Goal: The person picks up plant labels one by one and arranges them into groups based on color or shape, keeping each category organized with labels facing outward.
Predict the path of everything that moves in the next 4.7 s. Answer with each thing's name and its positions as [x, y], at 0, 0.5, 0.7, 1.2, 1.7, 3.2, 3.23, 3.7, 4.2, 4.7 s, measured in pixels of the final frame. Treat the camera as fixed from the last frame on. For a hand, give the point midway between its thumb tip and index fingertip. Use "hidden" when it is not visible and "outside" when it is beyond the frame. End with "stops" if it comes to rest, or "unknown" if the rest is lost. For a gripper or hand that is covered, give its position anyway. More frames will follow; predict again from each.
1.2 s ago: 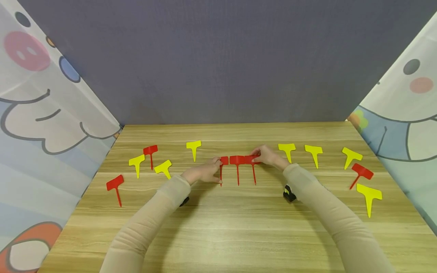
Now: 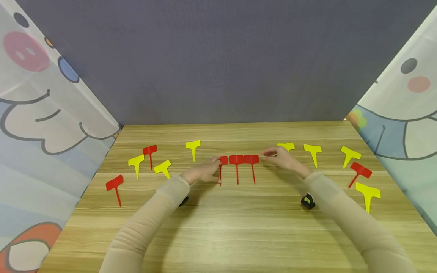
right hand: [264, 157] [284, 157] [292, 157] [311, 159] [331, 157] [364, 165] [365, 165] [365, 167] stops

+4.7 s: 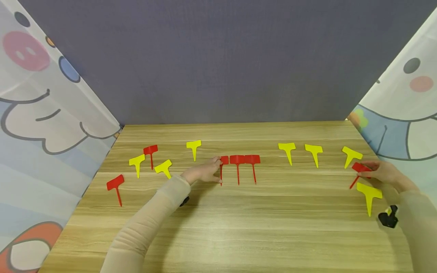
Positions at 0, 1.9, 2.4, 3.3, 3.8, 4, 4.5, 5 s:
red T-shaped plant label: [360, 173] hidden hidden [327, 161] [304, 157] [297, 157] [285, 157] [277, 158]

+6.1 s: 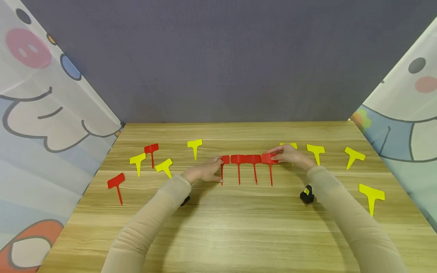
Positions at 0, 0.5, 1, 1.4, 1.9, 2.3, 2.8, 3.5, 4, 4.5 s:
right hand: [272, 157] [271, 157] [270, 158] [269, 158] [269, 158] [271, 160] [273, 164] [272, 170] stops

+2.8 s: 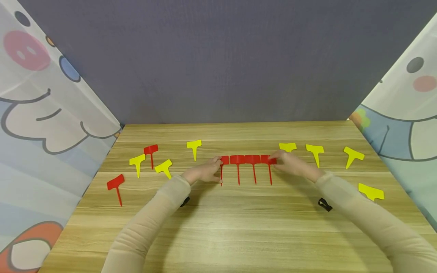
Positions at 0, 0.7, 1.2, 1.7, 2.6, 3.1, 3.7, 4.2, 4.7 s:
right hand: [273, 164] [271, 170] stops

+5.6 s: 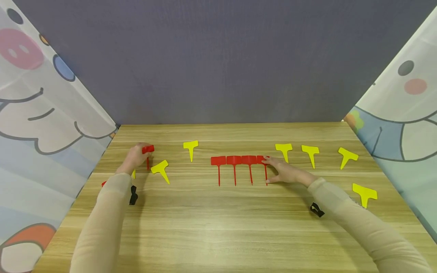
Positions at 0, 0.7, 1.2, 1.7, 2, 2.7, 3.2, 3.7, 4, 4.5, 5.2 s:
red T-shaped plant label: [147, 152] [147, 153] [147, 153] [147, 154] [147, 154] [147, 152] [147, 152] [153, 147] [160, 149] [175, 154] [190, 159]
left hand: [145, 150] [142, 151] [141, 151] [141, 151] [140, 151] [139, 149] [139, 145] [144, 141] [152, 143] [169, 148] [185, 154]

